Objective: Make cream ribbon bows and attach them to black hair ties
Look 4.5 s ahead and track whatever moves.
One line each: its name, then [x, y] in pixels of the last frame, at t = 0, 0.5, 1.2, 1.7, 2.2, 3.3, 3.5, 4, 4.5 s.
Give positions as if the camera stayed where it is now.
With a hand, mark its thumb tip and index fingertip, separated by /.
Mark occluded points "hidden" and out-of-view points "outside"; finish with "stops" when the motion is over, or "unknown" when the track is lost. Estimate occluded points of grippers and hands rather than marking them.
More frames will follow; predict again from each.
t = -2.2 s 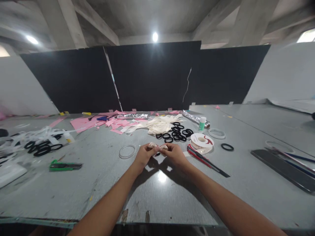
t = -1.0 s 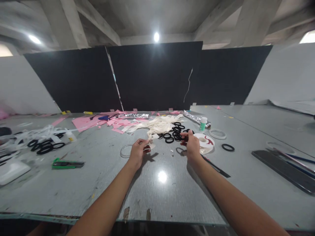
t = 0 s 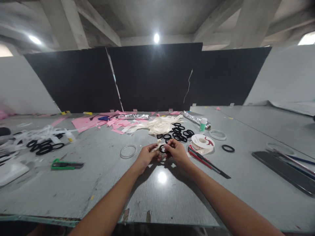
black hair tie: [163, 149] [162, 149] [162, 150] [164, 149] [162, 149] [164, 151] [167, 156] [164, 156] [163, 157]
left hand: [162, 152]/[162, 146] [160, 154]/[164, 146] [160, 146]/[161, 146] [159, 148]/[160, 145] [159, 148]/[161, 145] [162, 149]/[160, 143] [165, 153]/[164, 150] [163, 150]/[160, 155] [162, 150]/[158, 154]
right hand: [164, 144]/[168, 145] [164, 145]/[165, 146] [162, 148]/[163, 146] [166, 144]/[165, 146] [164, 146]/[164, 146] [164, 147]/[164, 140] [164, 148]/[164, 150] [162, 149]/[161, 149] [162, 150]/[159, 151]

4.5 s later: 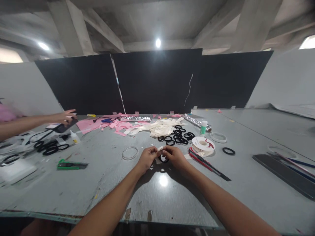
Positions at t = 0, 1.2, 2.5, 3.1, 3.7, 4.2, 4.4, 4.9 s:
cream ribbon bow: [159, 151] [157, 147] [170, 138] [167, 115] [156, 113] [158, 111] stops
black hair tie: [164, 158] [163, 149] [169, 143] [164, 119] [157, 118] [160, 116] stops
left hand: [163, 151]/[160, 156] [157, 143]/[158, 144] [155, 132]/[156, 134] [162, 133]/[158, 133] [155, 114]/[155, 116] [159, 111]/[158, 115] [159, 111]/[158, 115] [158, 110]/[159, 112]
right hand: [163, 151]/[160, 152] [161, 154]/[160, 146] [172, 135]/[171, 135] [166, 114]/[167, 115] [156, 112]/[158, 115] [158, 111]/[160, 112] stops

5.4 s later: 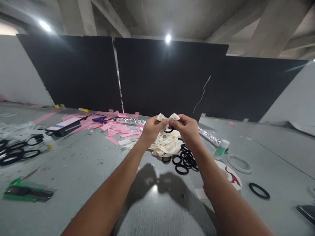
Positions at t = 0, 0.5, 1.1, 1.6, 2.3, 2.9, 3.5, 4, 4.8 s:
cream ribbon bow: [168, 118] [163, 120] [151, 122] [152, 122] [153, 127] hidden hidden hidden hidden
black hair tie: [168, 128] [162, 129] [149, 127] [151, 126] [152, 132] [151, 135] stops
pile of cream ribbon strips: [165, 145] [165, 145] [168, 139] [166, 142] [169, 142] [166, 147] [168, 150] [169, 150] [168, 153]
left hand: [169, 119]/[169, 122] [168, 120]/[166, 121] [152, 122]/[150, 124] [154, 122]/[151, 125] [149, 122]/[149, 123] [152, 143]/[154, 140] [156, 166]/[159, 162] [158, 164]/[161, 160] [161, 162]/[161, 157]
right hand: [170, 120]/[170, 120] [165, 126]/[165, 121] [153, 150]/[158, 150] [144, 147]/[148, 142] [150, 147]/[150, 141] [187, 152]/[184, 150] [173, 169]/[168, 163] [171, 168]/[170, 154] [178, 165]/[172, 158]

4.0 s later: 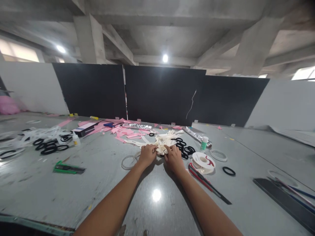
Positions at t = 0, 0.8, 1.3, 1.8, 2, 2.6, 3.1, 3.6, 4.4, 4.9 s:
left hand: [156, 152]/[159, 149] [158, 147]/[158, 145] [144, 137]/[142, 137] [136, 134]/[134, 132] [137, 135]/[135, 132] [135, 135]/[133, 134] [128, 135]/[128, 137] [127, 134]/[127, 140] [125, 138]/[124, 137] unknown
right hand: [165, 154]/[165, 145] [170, 151]/[166, 147] [175, 147]/[174, 148] [179, 147]/[179, 149] [180, 147]/[181, 149] [182, 147]/[183, 149] [182, 149]/[183, 150] [183, 149]/[183, 150] [181, 149]/[183, 151] [175, 153]/[176, 155]

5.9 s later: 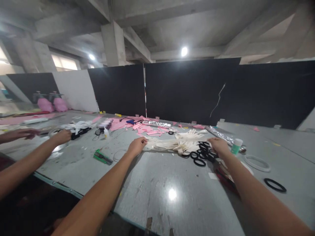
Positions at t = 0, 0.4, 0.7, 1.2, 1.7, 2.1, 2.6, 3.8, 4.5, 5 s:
cream ribbon strip with gold lettering: hidden hidden hidden [168, 138] [159, 149] [157, 152] [176, 149] [153, 155] [171, 161] [184, 156]
left hand: [147, 144]/[148, 143] [151, 140]/[152, 138] [168, 140]/[167, 138] [168, 138]/[167, 138] [161, 138]/[162, 141] [161, 137]/[161, 141] [178, 145]/[176, 150] [173, 144]/[172, 149] [191, 154]/[189, 160] [189, 152]/[190, 160]

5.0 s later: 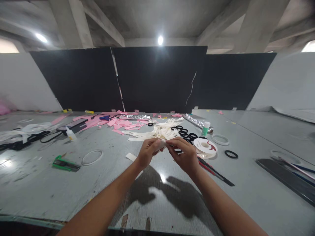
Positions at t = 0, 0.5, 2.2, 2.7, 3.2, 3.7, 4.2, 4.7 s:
cream ribbon strip with gold lettering: [157, 146] [157, 148] [143, 153] [141, 155] [157, 156] [150, 175] [153, 158] [150, 184]
left hand: [161, 140]/[164, 148] [165, 149]/[168, 153] [157, 145]/[162, 135] [159, 140]/[158, 142] [170, 157]/[174, 158] [153, 152]/[154, 151] [127, 159]/[134, 160] [120, 187]/[130, 181]
right hand: [169, 147]/[165, 143] [169, 146]/[169, 148] [197, 140]/[196, 141] unknown

